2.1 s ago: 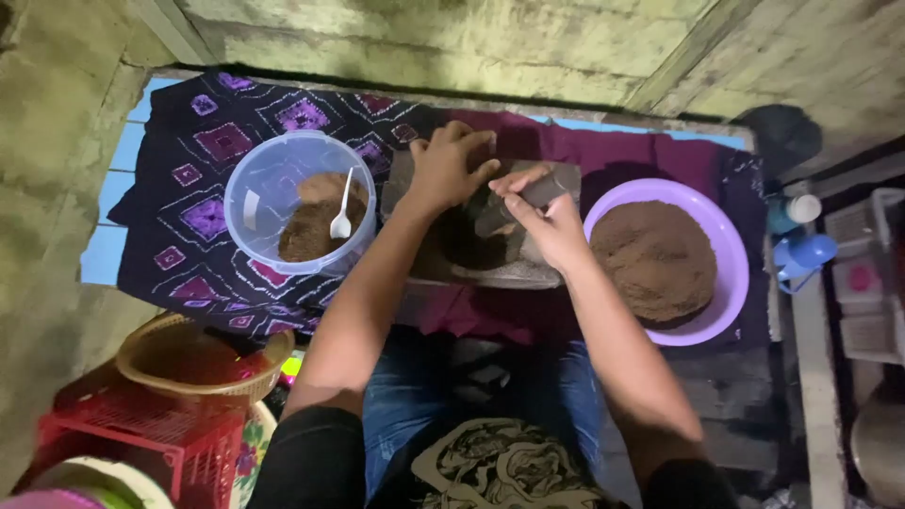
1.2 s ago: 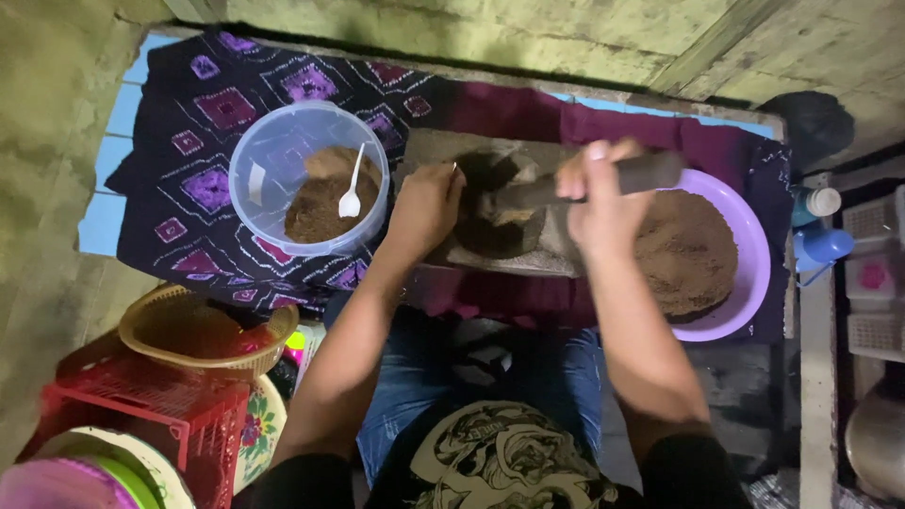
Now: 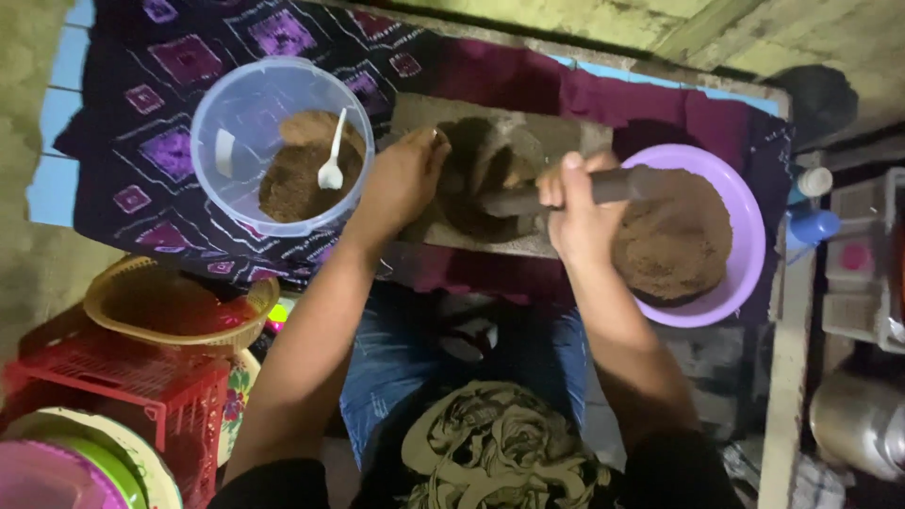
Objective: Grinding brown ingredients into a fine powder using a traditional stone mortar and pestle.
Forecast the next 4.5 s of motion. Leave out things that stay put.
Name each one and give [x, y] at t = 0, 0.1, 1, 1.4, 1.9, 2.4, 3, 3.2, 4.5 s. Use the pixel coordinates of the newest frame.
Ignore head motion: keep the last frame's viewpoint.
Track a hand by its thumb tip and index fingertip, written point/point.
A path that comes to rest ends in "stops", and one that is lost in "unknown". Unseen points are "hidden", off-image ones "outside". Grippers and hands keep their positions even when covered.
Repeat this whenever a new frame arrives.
dark stone pestle: [568, 192] [580, 194] [582, 196] [565, 214] [583, 198] [570, 203] [570, 191] [564, 211] [546, 206]
right hand: [571, 158]/[583, 178] [588, 160]/[599, 180] [586, 159]/[599, 179] [571, 187]/[581, 205] [584, 166]/[591, 195] [563, 176]/[574, 192] [567, 155]/[580, 174] [535, 185]/[554, 210] [522, 186]/[534, 210]

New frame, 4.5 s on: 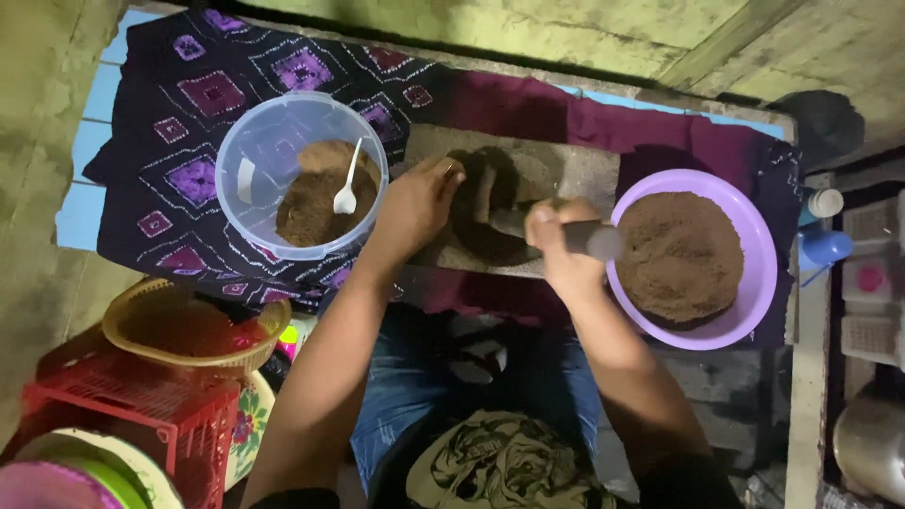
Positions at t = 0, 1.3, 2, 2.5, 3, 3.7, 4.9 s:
dark stone pestle: [556, 232] [593, 234] [591, 217] [576, 229] [560, 201] [552, 214] [595, 216]
right hand: [532, 212]/[543, 235] [595, 211]/[612, 221] [592, 190]/[606, 207] [574, 200]/[583, 221] [543, 174]/[556, 186] [539, 176]/[554, 187] [576, 187]/[590, 210]

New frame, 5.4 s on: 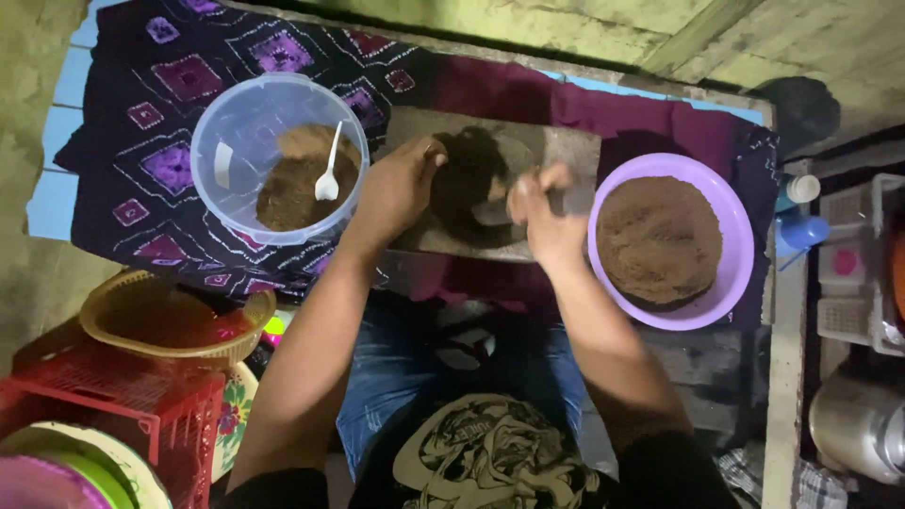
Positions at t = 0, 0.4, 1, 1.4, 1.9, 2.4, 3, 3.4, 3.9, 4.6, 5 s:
dark stone pestle: [537, 206] [558, 205] [560, 184] [574, 209] [553, 194] [558, 200] [579, 198] [573, 196] [560, 176] [549, 165] [562, 197]
right hand: [521, 178]/[536, 200] [545, 171]/[553, 196] [528, 148]/[531, 176] [543, 175]/[553, 211] [535, 162]/[536, 192] [542, 173]/[553, 186] [559, 162]/[565, 186] [555, 159]/[563, 178] [540, 141]/[548, 159] [525, 132]/[532, 152] [539, 162]/[543, 195]

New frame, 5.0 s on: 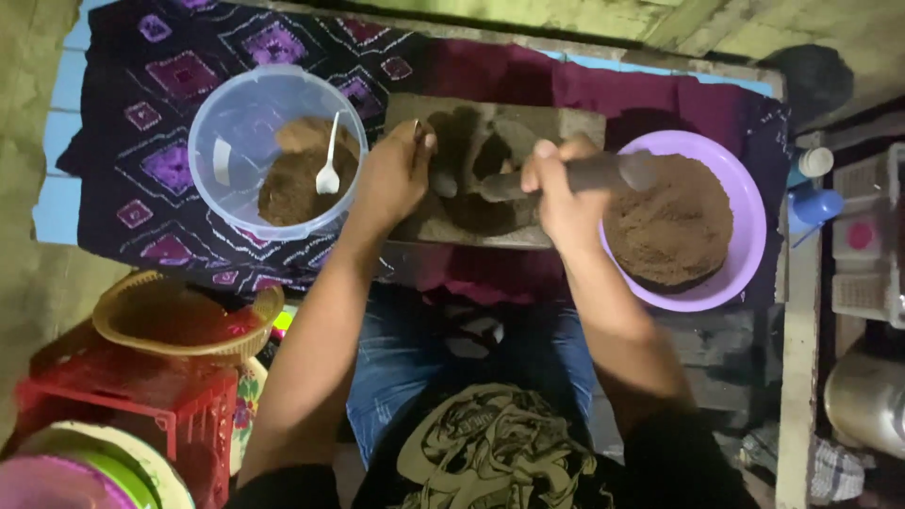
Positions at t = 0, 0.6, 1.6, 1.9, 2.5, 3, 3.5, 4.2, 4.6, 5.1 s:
dark stone pestle: [566, 178] [539, 226] [544, 192] [539, 199] [578, 189] [565, 192] [559, 202] [576, 202] [555, 196] [575, 207]
small metal spoon: [433, 164] [433, 168] [437, 171] [433, 166] [436, 163] [434, 162] [433, 168] [435, 161] [435, 164] [447, 177]
left hand: [430, 135]/[430, 149] [437, 139]/[435, 146] [435, 141]/[430, 149] [445, 152]/[436, 157] stops
right hand: [540, 144]/[546, 178] [499, 205]/[522, 219] [520, 156]/[527, 195] [506, 172]/[514, 202] [560, 156]/[568, 177] [538, 160]/[546, 190] [541, 178]/[549, 191] [561, 169]/[563, 188] [530, 167]/[537, 190] [567, 170]/[559, 204]

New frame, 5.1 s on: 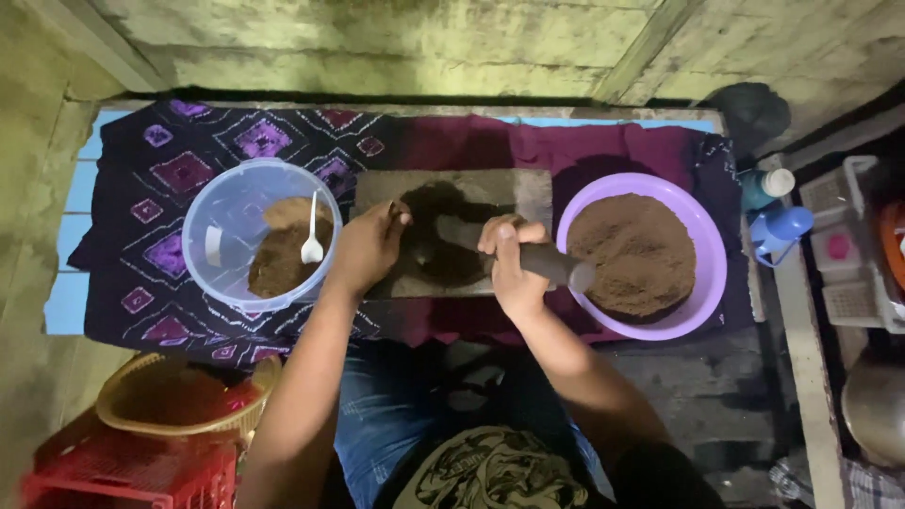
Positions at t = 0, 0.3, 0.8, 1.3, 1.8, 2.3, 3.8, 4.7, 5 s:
dark stone pestle: [519, 253] [509, 241] [519, 229] [517, 243] [503, 265] [482, 262] [513, 228] [527, 250] [527, 254]
right hand: [507, 222]/[504, 252] [488, 215]/[489, 244] [495, 201]/[497, 223] [485, 217]/[497, 247] [473, 236]/[486, 265] [440, 243]/[456, 269] [484, 199]/[491, 230] [503, 231]/[512, 245] [506, 225]/[517, 250]

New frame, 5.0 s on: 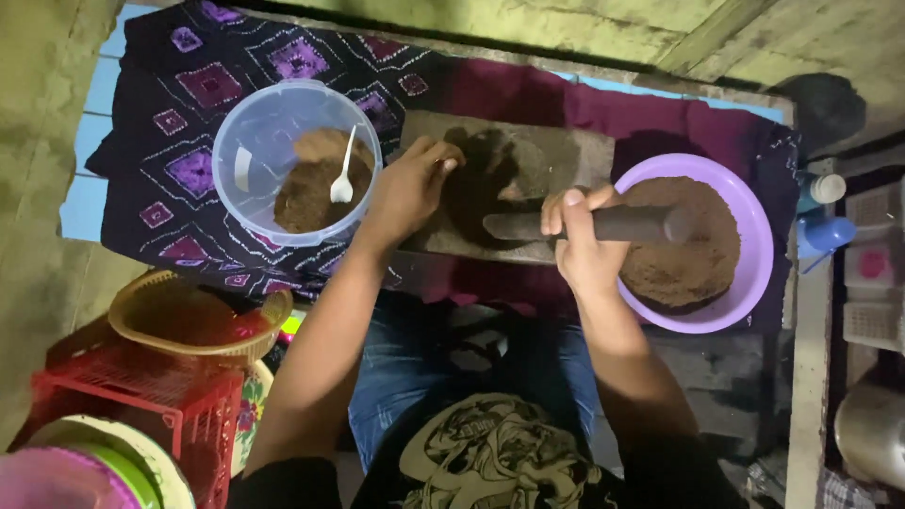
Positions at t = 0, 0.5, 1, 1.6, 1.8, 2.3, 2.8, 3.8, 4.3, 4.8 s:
dark stone pestle: [587, 225] [543, 217] [562, 182] [562, 178] [527, 164] [564, 206] [582, 195] [558, 196] [546, 211] [586, 201]
left hand: [454, 162]/[460, 162] [457, 161]/[458, 163] [456, 159]/[446, 173] [457, 158]/[443, 179] [454, 160]/[442, 177] [454, 157]/[446, 175] [450, 157]/[454, 162] [456, 160]/[458, 164] [451, 157]/[456, 160] [449, 167]/[447, 170]
right hand: [569, 190]/[577, 219] [519, 193]/[524, 217] [539, 151]/[547, 174] [534, 143]/[534, 175] [503, 133]/[512, 165] [535, 175]/[544, 207] [551, 161]/[557, 188] [530, 167]/[538, 198] [518, 181]/[523, 209] [559, 168]/[567, 196]

